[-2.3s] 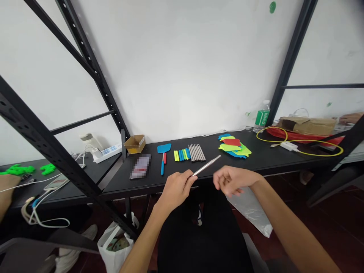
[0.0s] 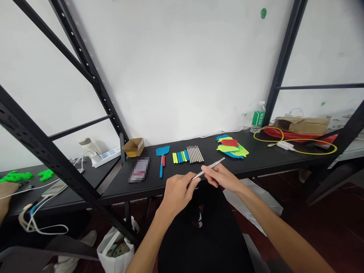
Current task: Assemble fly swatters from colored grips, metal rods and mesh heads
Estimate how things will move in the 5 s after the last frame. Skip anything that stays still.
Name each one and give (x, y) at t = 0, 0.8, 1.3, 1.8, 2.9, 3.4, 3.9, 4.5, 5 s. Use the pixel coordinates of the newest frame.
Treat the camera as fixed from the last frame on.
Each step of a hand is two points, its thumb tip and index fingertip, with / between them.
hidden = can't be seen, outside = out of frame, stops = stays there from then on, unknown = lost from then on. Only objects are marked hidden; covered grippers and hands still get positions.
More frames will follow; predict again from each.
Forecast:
silver metal rod: (208, 169) (223, 154) (223, 154) (223, 151) (213, 155) (203, 166) (196, 169) stops
red grip: (164, 161) (164, 161) (167, 165) (171, 170) (179, 177) stops
left hand: (198, 180)/(197, 184) (181, 166)/(174, 165) (175, 167)/(174, 167) (166, 174)/(170, 163) (182, 176)/(177, 183) stops
right hand: (203, 169)/(215, 183) (223, 148)/(228, 163) (222, 149)/(226, 163) (224, 148)/(223, 159) (222, 152)/(216, 155) (214, 158)/(208, 162) (210, 163)/(203, 166) (209, 163)/(202, 164) (208, 163)/(208, 161)

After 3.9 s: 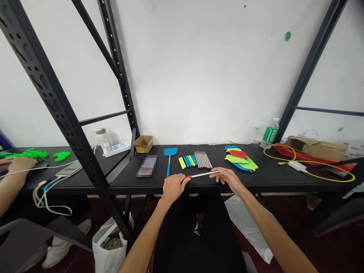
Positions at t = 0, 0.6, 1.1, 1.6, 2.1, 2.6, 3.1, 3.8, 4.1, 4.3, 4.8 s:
right hand: (220, 169)/(212, 171) (219, 170)/(211, 169) (217, 169)/(217, 167) (219, 167)/(215, 166) (219, 167)/(214, 166) (219, 168)/(215, 165) (221, 167)/(221, 165) stops

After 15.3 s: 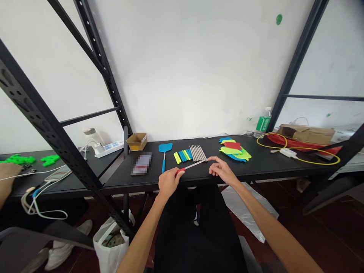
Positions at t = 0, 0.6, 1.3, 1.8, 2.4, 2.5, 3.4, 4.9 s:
red grip: (179, 171) (179, 172) (180, 172) (180, 173) (181, 174) (181, 173) (183, 164) (184, 167)
left hand: (183, 171)/(179, 175) (183, 171)/(180, 175) (184, 172)/(181, 176) (185, 173)/(182, 176) (185, 174)/(182, 176) (185, 174)/(182, 176) (176, 165)/(178, 172) (179, 168)/(179, 172)
right hand: (212, 168)/(208, 161) (210, 165)/(207, 160) (210, 165)/(208, 166) (209, 167)/(209, 170) (209, 168)/(210, 173) (209, 167)/(210, 173) (215, 159)/(213, 166) (213, 161)/(218, 173)

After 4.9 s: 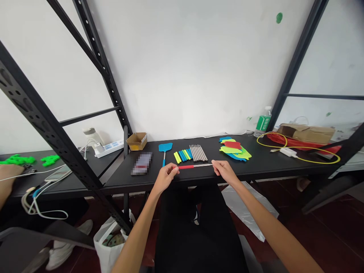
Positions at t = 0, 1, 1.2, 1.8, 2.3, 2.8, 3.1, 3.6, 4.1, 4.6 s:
left hand: (179, 167)/(179, 172) (176, 165)/(175, 181) (175, 166)/(172, 183) (174, 164)/(170, 181) (174, 163)/(170, 181) (174, 164)/(170, 182) (176, 165)/(173, 178) (182, 172)/(181, 169) stops
right hand: (213, 160)/(218, 172) (211, 163)/(208, 160) (210, 164)/(208, 162) (210, 165)/(208, 166) (209, 165)/(210, 170) (210, 164)/(211, 171) (210, 164)/(210, 169) (209, 165)/(206, 164) (226, 145)/(224, 145) (231, 148)/(234, 146)

